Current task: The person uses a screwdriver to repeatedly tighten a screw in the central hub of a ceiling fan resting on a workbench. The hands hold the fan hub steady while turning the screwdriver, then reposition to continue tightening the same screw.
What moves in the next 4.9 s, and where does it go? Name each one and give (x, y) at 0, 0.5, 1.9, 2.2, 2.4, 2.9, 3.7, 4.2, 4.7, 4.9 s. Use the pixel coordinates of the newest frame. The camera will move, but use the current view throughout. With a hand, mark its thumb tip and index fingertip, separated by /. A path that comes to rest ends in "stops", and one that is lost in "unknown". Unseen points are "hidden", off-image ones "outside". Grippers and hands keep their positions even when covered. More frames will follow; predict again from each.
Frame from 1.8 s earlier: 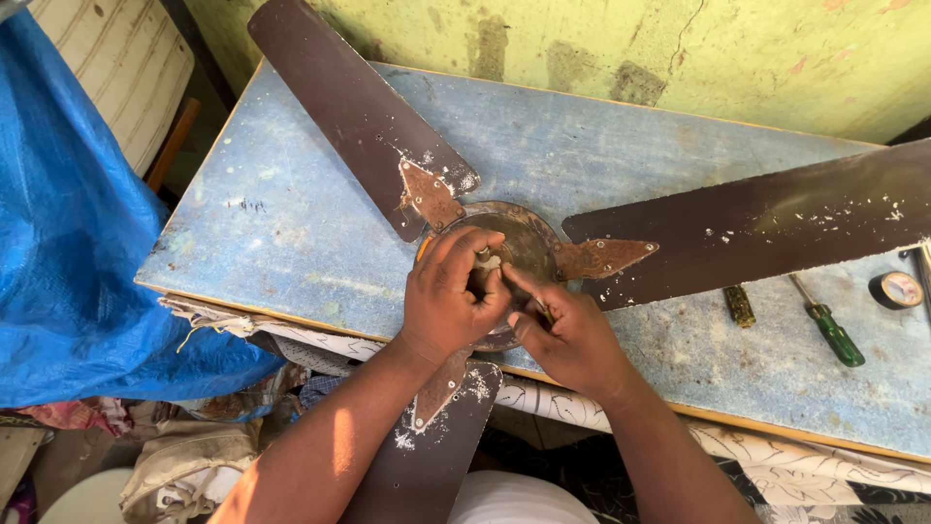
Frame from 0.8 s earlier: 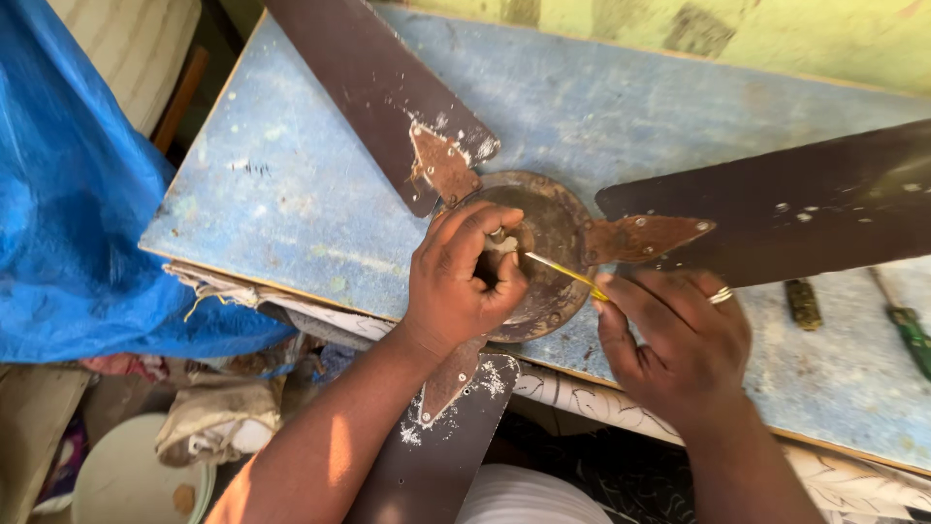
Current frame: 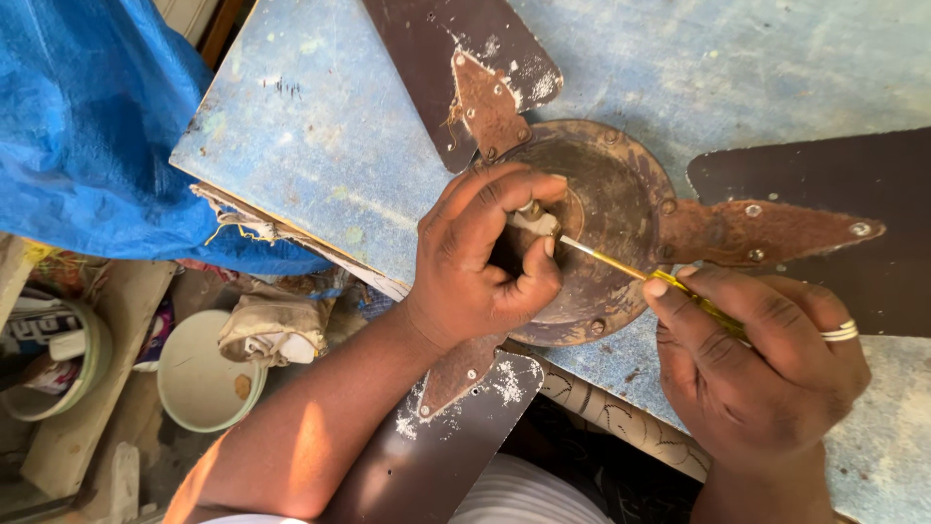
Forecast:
yellow screwdriver: (658, 281) (644, 281) (650, 275) (646, 277) (644, 278) (640, 276) (643, 279) (640, 280) (635, 276) (634, 276)
right hand: (654, 290)/(652, 284) (648, 294)/(662, 260) (651, 292)/(666, 259) (646, 292)/(661, 260) (647, 291)/(659, 259) (642, 284)/(660, 270) (632, 296)/(661, 269) (622, 293)/(663, 263) (616, 292)/(651, 272) (616, 298)/(648, 274)

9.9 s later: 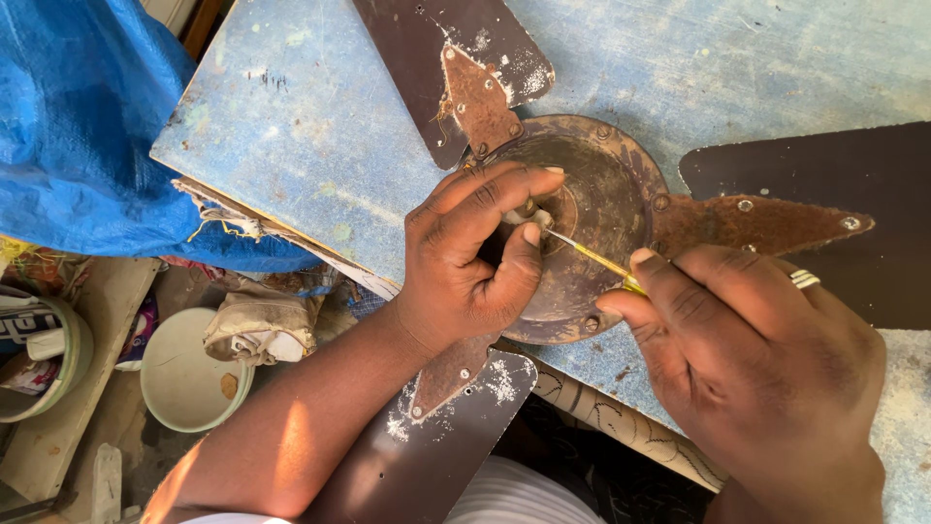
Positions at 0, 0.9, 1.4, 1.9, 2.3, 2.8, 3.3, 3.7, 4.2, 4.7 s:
left hand: (528, 221)/(544, 180) (529, 224)/(545, 180) (521, 233)/(543, 181) (522, 235)/(544, 180) (525, 234)/(547, 178) (523, 235)/(546, 179) (524, 233)/(547, 178) (519, 237)/(544, 179) (536, 238)/(546, 181) (537, 238)/(545, 180)
right hand: (606, 312)/(653, 273) (599, 302)/(649, 265) (614, 293)/(638, 298) (602, 302)/(635, 272) (591, 307)/(629, 285) (619, 305)/(647, 291) (626, 295)/(633, 303) stops

